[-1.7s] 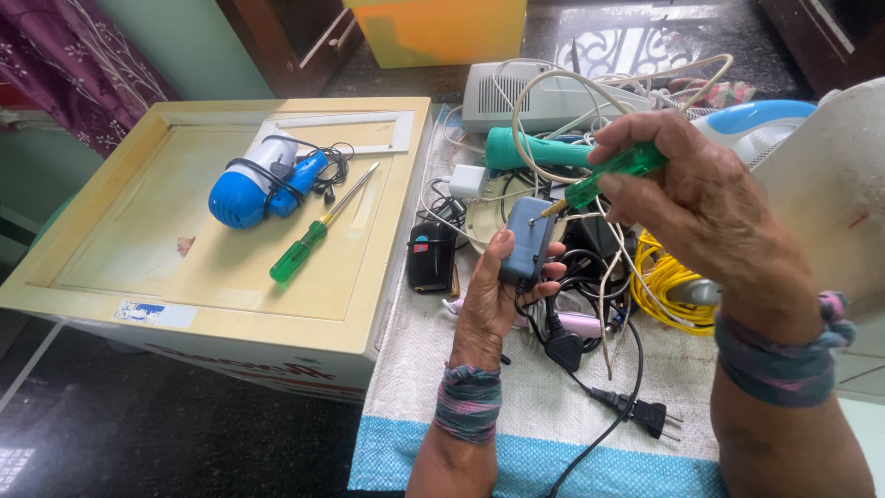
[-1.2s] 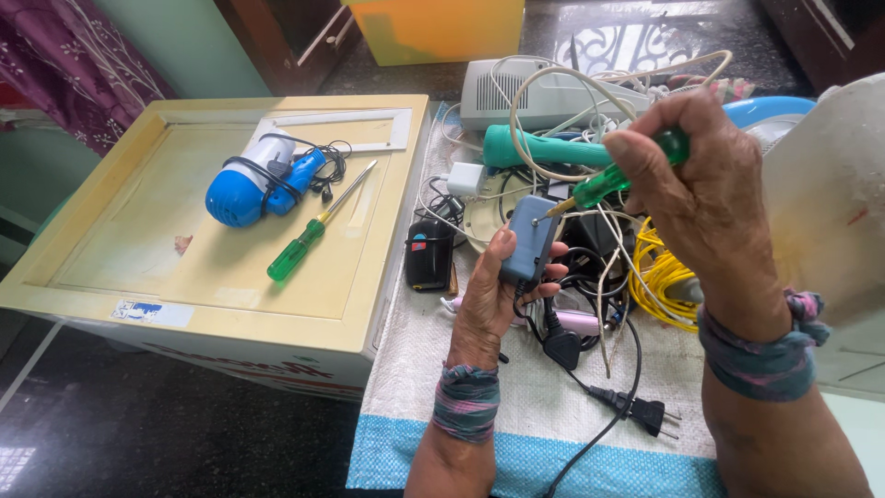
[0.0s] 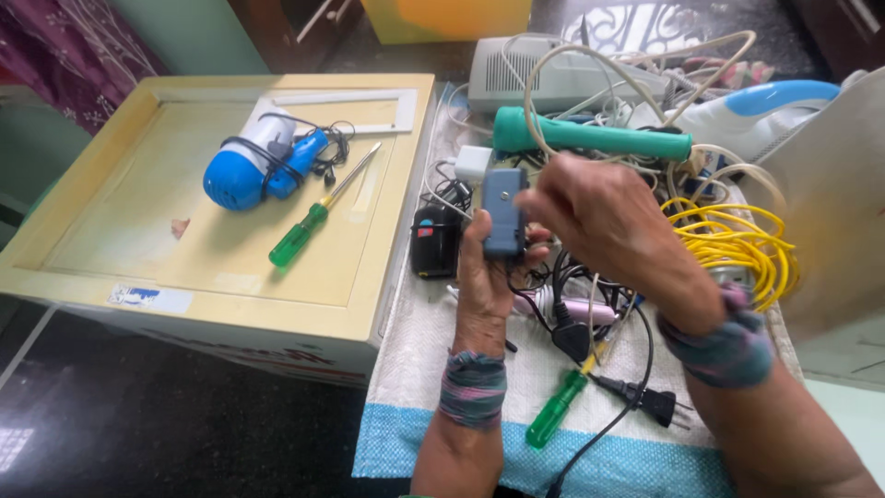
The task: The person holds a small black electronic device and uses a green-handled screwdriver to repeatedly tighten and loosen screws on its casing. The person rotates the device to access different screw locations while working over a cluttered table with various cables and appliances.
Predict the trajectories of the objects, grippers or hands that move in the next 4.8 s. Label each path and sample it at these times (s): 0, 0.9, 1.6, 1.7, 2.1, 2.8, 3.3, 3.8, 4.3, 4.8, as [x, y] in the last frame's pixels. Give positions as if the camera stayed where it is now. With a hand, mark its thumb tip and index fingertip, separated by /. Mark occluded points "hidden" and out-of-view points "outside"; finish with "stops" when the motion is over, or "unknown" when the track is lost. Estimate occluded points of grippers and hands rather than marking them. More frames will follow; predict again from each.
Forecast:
small blue-grey and black electronic device: [503, 213] [502, 219] [523, 230] [521, 227] [521, 227] [522, 227] [521, 227] [526, 229] [528, 229] [534, 231]
green-handled screwdriver: [567, 391] [703, 159] [618, 136] [605, 147] [601, 157] [592, 160] [591, 164] [600, 155] [609, 157] [612, 157]
left hand: [481, 211]/[520, 203] [475, 218]/[509, 203] [500, 223]/[519, 203] [498, 222]/[519, 199] [497, 220]/[520, 202] [492, 218]/[525, 209] [493, 217]/[526, 208] [504, 222]/[522, 203] [502, 219]/[529, 208] [511, 221]/[532, 212]
right hand: [527, 199]/[554, 205] [705, 201]/[683, 153] [593, 157]/[619, 116] [586, 169]/[610, 123] [581, 176]/[597, 134] [570, 177]/[575, 148] [570, 180]/[575, 152] [565, 171]/[600, 136] [630, 144]/[601, 141] [580, 147]/[621, 112]

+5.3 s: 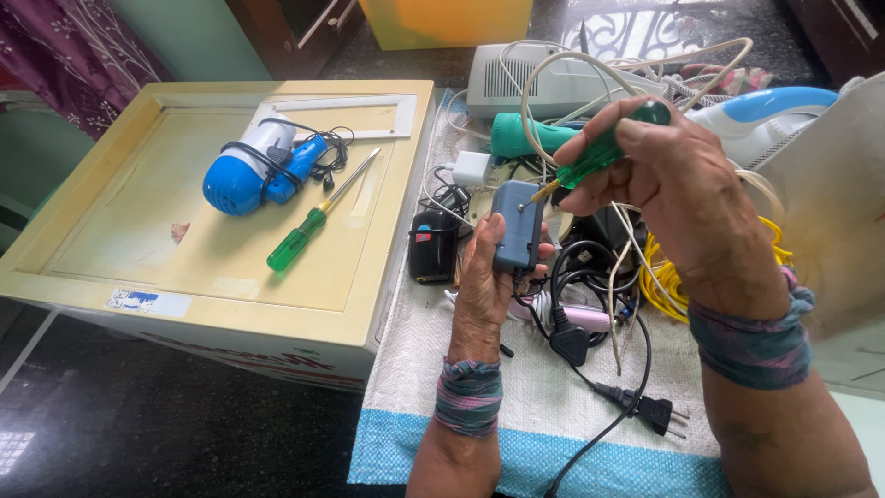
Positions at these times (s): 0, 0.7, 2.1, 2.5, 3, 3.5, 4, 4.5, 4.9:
green-handled screwdriver: [595, 158] [593, 155] [598, 172] stops
right hand: [626, 127]/[596, 136] [610, 145]/[628, 79] [611, 139]/[639, 144] [631, 189]/[626, 159] [607, 133]/[636, 136] [600, 175]/[626, 128] [613, 144]/[619, 146] [604, 157]/[642, 129] [607, 158]/[610, 142]

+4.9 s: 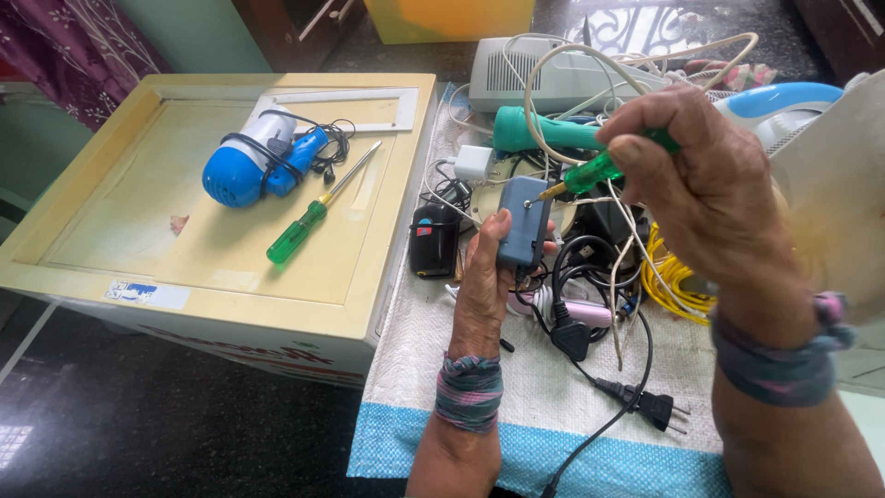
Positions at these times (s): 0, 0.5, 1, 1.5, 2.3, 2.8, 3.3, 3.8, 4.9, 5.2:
right hand: [610, 148]/[614, 131] [598, 140]/[637, 112] [615, 207]/[602, 156] [596, 131]/[623, 118] [605, 125]/[641, 121] [611, 153]/[649, 125] [610, 183]/[607, 156] [598, 131]/[644, 125] [602, 157]/[619, 129] [601, 183]/[620, 141]

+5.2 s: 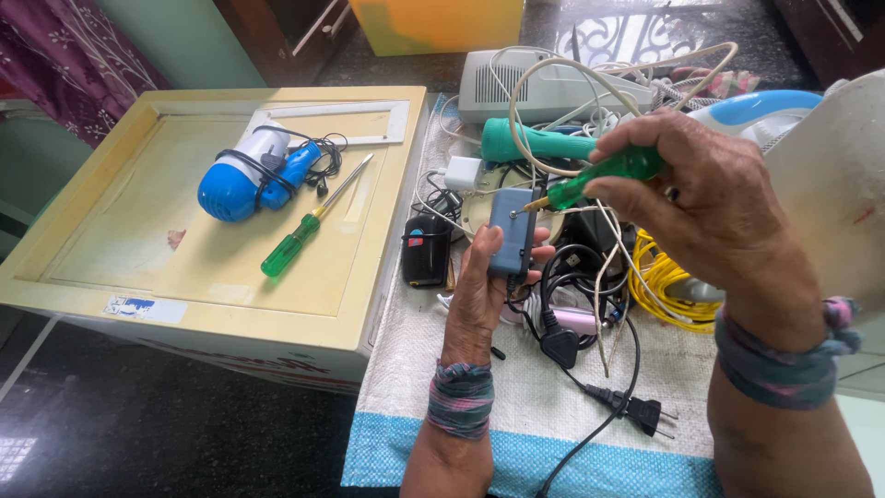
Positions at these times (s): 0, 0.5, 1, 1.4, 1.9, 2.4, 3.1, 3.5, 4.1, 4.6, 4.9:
small blue-grey and black electronic device: [512, 232] [500, 227] [484, 211] [490, 216] [501, 219] [513, 222] stops
green-handled screwdriver: [586, 184] [611, 154] [628, 171] [573, 210] [570, 216] [581, 213] [570, 202] [574, 202] [571, 216] [579, 208] [577, 226]
left hand: [492, 228]/[520, 220] [468, 224]/[514, 216] [441, 225]/[489, 204] [444, 225]/[495, 207] [454, 222]/[510, 217] [453, 220]/[515, 214] [457, 223]/[513, 214] [458, 220]/[511, 216] [458, 220]/[515, 220] stops
right hand: [585, 195]/[603, 154] [687, 113]/[695, 109] [669, 178]/[691, 125] [602, 227]/[600, 182] [596, 231]/[596, 192] [619, 231]/[601, 185] [586, 193]/[599, 152] [589, 177]/[606, 164] [583, 192]/[612, 175] [626, 211]/[625, 185] [628, 231]/[612, 197]

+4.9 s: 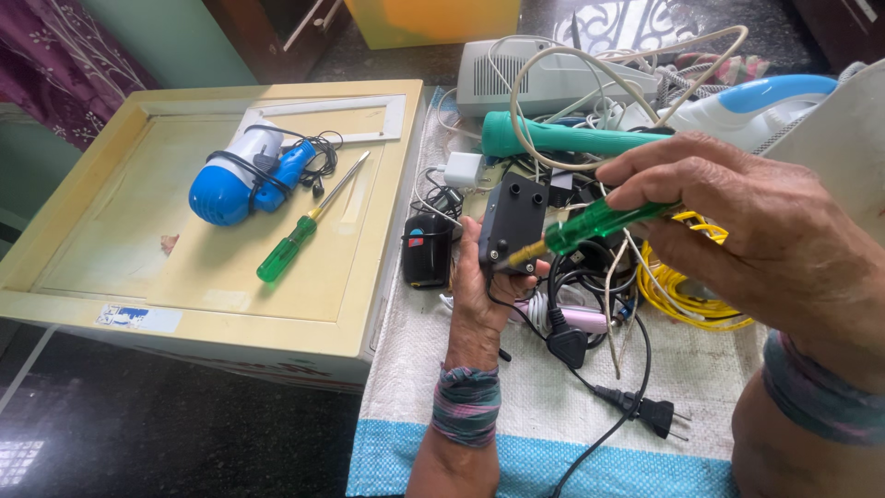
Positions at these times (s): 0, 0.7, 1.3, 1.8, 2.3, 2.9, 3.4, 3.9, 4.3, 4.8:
small blue-grey and black electronic device: [514, 223] [514, 222] [513, 222] [512, 221] [497, 218] [496, 216] [497, 216] [496, 216] [497, 217] [487, 214]
green-handled screwdriver: [584, 228] [579, 230] [581, 228] [581, 228] [569, 233] [564, 237] [560, 231] [561, 238] [556, 226] [565, 215]
left hand: [459, 221]/[520, 218] [459, 221]/[518, 218] [464, 221]/[518, 215] [463, 222]/[516, 215] [455, 220]/[504, 209] [452, 220]/[499, 210] [454, 220]/[499, 206] [453, 221]/[496, 208] [455, 221]/[505, 212] [447, 218]/[495, 207]
right hand: [637, 233]/[620, 197] [627, 241]/[608, 200] [629, 243]/[613, 200] [628, 243]/[614, 200] [599, 228]/[635, 198] [595, 264]/[588, 227] [576, 225]/[607, 195] [597, 264]/[598, 233] [566, 215]/[599, 188] [585, 216]/[601, 184]

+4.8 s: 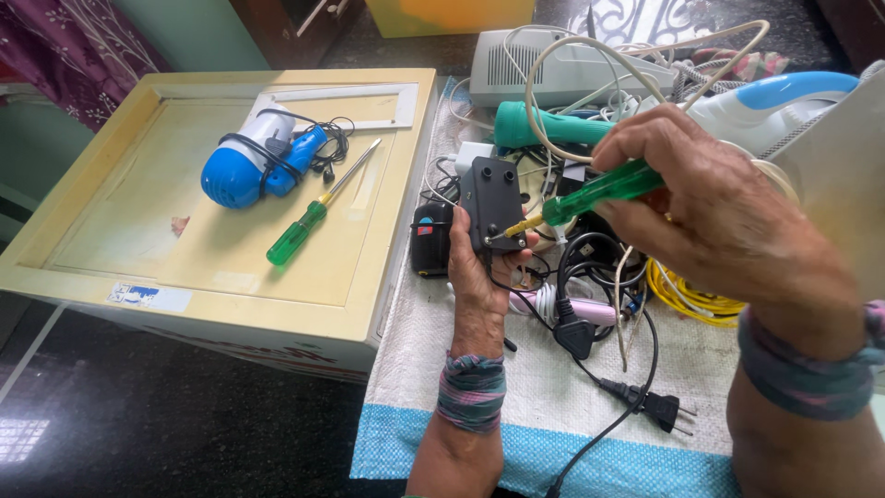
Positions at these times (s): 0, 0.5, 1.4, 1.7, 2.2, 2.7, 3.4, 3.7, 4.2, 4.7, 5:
small blue-grey and black electronic device: [494, 205] [501, 206] [502, 206] [500, 206] [502, 206] [501, 208] [506, 209] [510, 212] [517, 212] stops
green-handled screwdriver: [574, 203] [566, 216] [564, 216] [553, 221] [560, 215] [564, 223] [555, 201] [565, 213] [559, 217] [559, 229] [557, 227]
left hand: [454, 208]/[503, 198] [457, 211]/[508, 202] [461, 210]/[509, 202] [459, 208]/[506, 208] [460, 210]/[505, 201] [460, 210]/[506, 203] [468, 208]/[515, 206] [473, 208]/[515, 206] [476, 207]/[521, 212] stops
right hand: [594, 204]/[612, 173] [580, 202]/[615, 179] [574, 211]/[615, 183] [569, 242]/[583, 214] [574, 203]/[613, 183] [584, 251]/[591, 209] [572, 215]/[560, 162] [580, 215]/[576, 166] [575, 234]/[564, 198] [586, 257]/[569, 220] [583, 259]/[570, 222]

